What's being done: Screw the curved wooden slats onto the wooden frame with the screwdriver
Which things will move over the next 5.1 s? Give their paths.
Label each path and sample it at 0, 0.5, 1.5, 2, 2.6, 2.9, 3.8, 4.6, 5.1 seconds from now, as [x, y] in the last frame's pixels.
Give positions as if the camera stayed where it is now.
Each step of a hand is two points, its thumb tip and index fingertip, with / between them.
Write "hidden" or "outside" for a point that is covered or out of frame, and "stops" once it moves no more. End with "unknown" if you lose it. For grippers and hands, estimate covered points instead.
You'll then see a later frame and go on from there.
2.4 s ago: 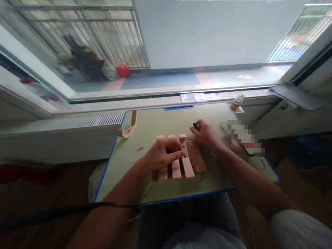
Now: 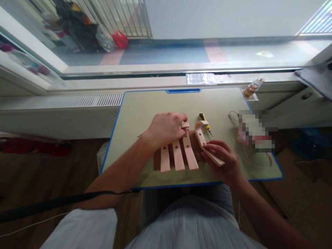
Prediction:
curved wooden slat: [205, 146] [202, 148] [201, 148] [201, 148] [201, 151] stops
small metal screw: [140, 136] [140, 136] [140, 136] [141, 135] [142, 135] [153, 134] [202, 132] [199, 137] [198, 138]
left hand: [186, 129]/[185, 123] [186, 128]/[184, 129] [185, 129]/[183, 130] [187, 129]/[191, 118] [141, 136]/[139, 135] [143, 132]/[139, 132] [200, 136]/[201, 133] [194, 143]/[196, 139] [194, 149]/[197, 149]
right hand: [205, 154]/[203, 147] [201, 157]/[199, 150] [199, 157]/[196, 150] [198, 161]/[198, 148] [220, 146]/[219, 136] [219, 140]/[219, 134] [203, 134]/[202, 133] [201, 139]/[200, 138] [199, 138]/[200, 138]

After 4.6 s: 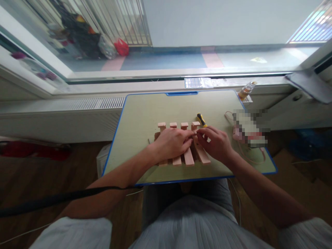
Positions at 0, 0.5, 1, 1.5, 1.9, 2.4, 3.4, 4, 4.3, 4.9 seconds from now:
yellow and black screwdriver: [202, 121] [202, 121] [202, 121] [202, 121] [202, 121] [202, 121] [216, 118] [209, 120] [208, 118] [203, 121]
left hand: [192, 139]/[194, 137] [193, 145]/[195, 145] [190, 145]/[194, 145] [190, 144]/[194, 144] [190, 144]/[194, 144] [189, 145]/[195, 143] [190, 145]/[197, 141] stops
right hand: [199, 136]/[197, 135] [197, 135]/[198, 136] [197, 135]/[197, 135] [196, 135]/[195, 134] [196, 135]/[194, 135] [196, 135]/[194, 135] [205, 124]/[205, 125] [201, 127]/[201, 127] [201, 125]/[204, 123] [201, 122]/[199, 119]

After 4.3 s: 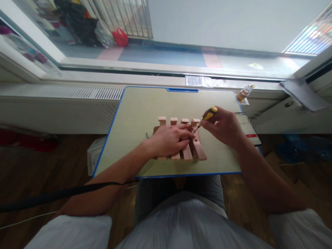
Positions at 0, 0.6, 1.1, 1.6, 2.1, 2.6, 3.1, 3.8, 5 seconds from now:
curved wooden slat: [197, 142] [197, 142] [197, 142] [197, 142] [197, 142] [197, 142] [197, 142] [197, 142] [197, 135]
yellow and black screwdriver: [208, 116] [204, 118] [204, 120] [204, 120] [206, 121] [206, 121] [204, 121] [205, 118] [200, 111]
wooden frame with three attached slats: [176, 145] [176, 145] [176, 145] [176, 145] [176, 145] [176, 145] [176, 145] [176, 145] [175, 138]
right hand: [202, 122]/[204, 120] [203, 118]/[200, 115] [208, 124]/[204, 121] [203, 121]/[206, 120] [202, 123]/[203, 123] [207, 125]/[203, 124] [205, 125]/[199, 118] [202, 121]/[203, 117] [203, 112]/[194, 107]

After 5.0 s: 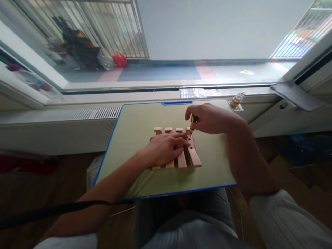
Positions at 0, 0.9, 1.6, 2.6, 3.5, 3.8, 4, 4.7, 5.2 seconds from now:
curved wooden slat: [192, 149] hidden [188, 139] stops
yellow and black screwdriver: [193, 124] [191, 115] [188, 117] [188, 116] [188, 115] [187, 114] stops
wooden frame with three attached slats: [171, 153] hidden [168, 144] stops
small metal screw: [190, 138] [186, 129] [185, 128] stops
right hand: [195, 125]/[187, 121] [190, 119]/[188, 115] [191, 118]/[188, 119] [191, 119]/[188, 117] [183, 117]/[188, 116] [185, 120]/[187, 116] [186, 119]/[187, 115] [182, 117]/[186, 112] [183, 114]/[189, 112]

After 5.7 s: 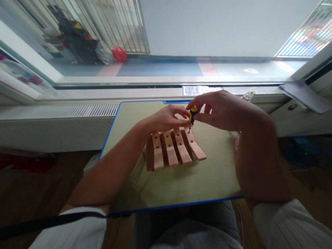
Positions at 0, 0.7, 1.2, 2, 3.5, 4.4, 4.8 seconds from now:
right hand: [195, 117]/[190, 112] [191, 117]/[191, 110] [188, 113]/[197, 113] [192, 114]/[200, 115] [198, 116]/[195, 115] [193, 115]/[199, 115] [194, 115]/[199, 115]

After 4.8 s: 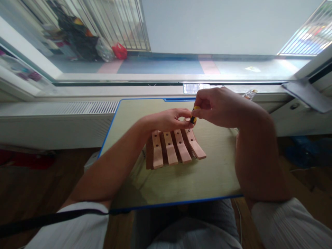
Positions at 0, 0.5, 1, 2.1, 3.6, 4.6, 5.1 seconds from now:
right hand: [194, 113]/[199, 113] [196, 113]/[199, 113] [194, 111]/[201, 112] [190, 114]/[203, 116] [190, 115]/[202, 116] [191, 113]/[206, 117] [196, 121]/[196, 115]

